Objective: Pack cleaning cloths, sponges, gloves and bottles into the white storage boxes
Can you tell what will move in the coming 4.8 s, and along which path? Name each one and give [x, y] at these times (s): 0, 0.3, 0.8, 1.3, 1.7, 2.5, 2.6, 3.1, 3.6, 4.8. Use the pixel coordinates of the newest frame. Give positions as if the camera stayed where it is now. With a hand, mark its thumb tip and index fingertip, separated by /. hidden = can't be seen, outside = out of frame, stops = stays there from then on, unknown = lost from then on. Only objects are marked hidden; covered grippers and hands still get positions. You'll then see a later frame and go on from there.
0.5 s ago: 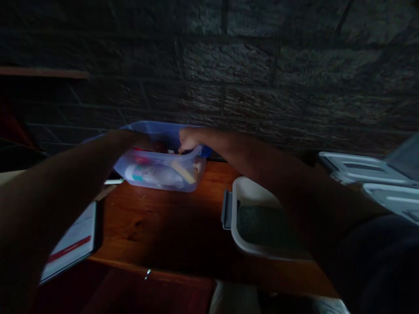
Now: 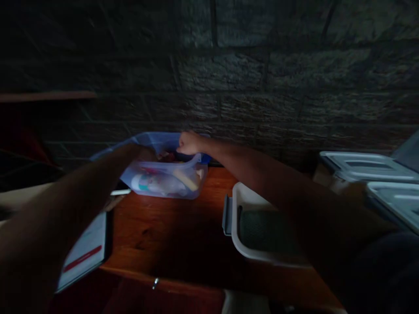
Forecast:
red roll of garbage bags with printed label: hidden hidden [218, 95] [342, 91] [335, 121] [312, 133] [311, 131] [308, 132] [301, 134] [302, 135]
right hand: [178, 144]/[180, 149] [174, 146]/[178, 143] [239, 62]/[226, 83] outside/[361, 42] outside/[382, 51] [358, 128]/[334, 73] [351, 133]/[333, 72] [347, 135]/[331, 74] [346, 131]/[328, 76] [347, 130]/[323, 80]

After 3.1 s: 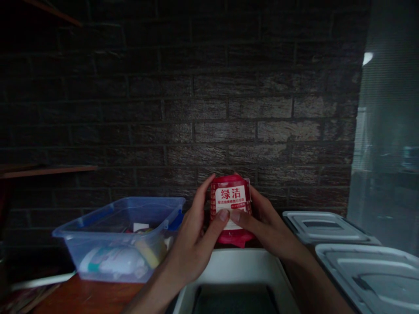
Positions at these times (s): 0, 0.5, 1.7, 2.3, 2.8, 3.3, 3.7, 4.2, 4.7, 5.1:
red roll of garbage bags with printed label: [230, 208] [228, 209] [229, 210] [228, 210] [228, 211] [230, 208] [230, 209] [230, 208] [230, 207] [225, 200]

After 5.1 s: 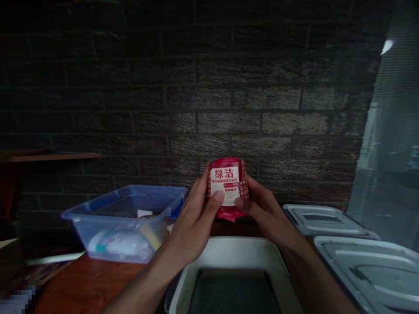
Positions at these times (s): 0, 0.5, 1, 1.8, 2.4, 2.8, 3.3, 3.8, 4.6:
red roll of garbage bags with printed label: [227, 188] [228, 190] [223, 190] [220, 192] [223, 185] [219, 191] [212, 193] [219, 191] [220, 192]
left hand: [221, 193]/[213, 167] [207, 181]/[215, 169] [227, 193]/[223, 174] [207, 180]/[213, 171] [208, 185]/[202, 164] [216, 188]/[205, 167] [225, 198]/[210, 174] [223, 189]/[204, 167] [223, 191]/[216, 174]
right hand: [235, 201]/[230, 170] [233, 201]/[229, 177] [229, 207]/[227, 171] [223, 217]/[222, 179] [227, 205]/[230, 176] [220, 218]/[225, 179] [223, 217]/[219, 184] [219, 218]/[224, 181] unknown

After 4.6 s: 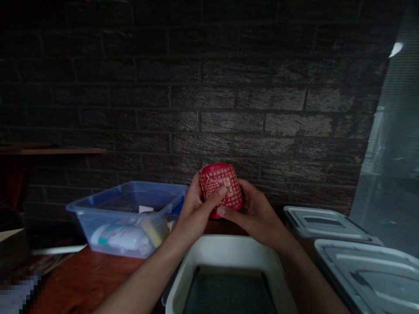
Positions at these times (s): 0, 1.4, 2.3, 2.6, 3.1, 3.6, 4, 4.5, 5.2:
red roll of garbage bags with printed label: [221, 190] [215, 187] [214, 189] [216, 191] [225, 206] [225, 208] [221, 201] stops
left hand: [224, 188]/[217, 172] [218, 188]/[202, 168] [218, 192]/[207, 165] [236, 224]/[212, 163] [239, 229]/[229, 182] [244, 233]/[224, 185] [240, 224]/[220, 187] [237, 220]/[226, 185] [235, 218]/[223, 192]

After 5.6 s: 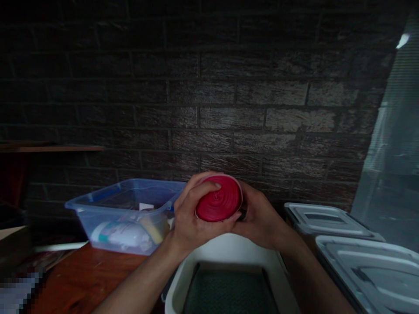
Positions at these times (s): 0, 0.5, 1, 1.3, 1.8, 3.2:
red roll of garbage bags with printed label: [219, 198] [205, 185] [221, 188] [228, 186] [227, 190] [233, 240]
left hand: [236, 217]/[221, 188] [198, 169]/[199, 164] [208, 172]/[222, 173] [212, 176]/[226, 175] [220, 180]/[216, 163] [226, 263]/[241, 231]
right hand: [221, 226]/[217, 183] [214, 226]/[220, 177] [235, 187]/[231, 175] [238, 186]/[234, 174] [248, 180]/[235, 174] [240, 271]/[237, 228]

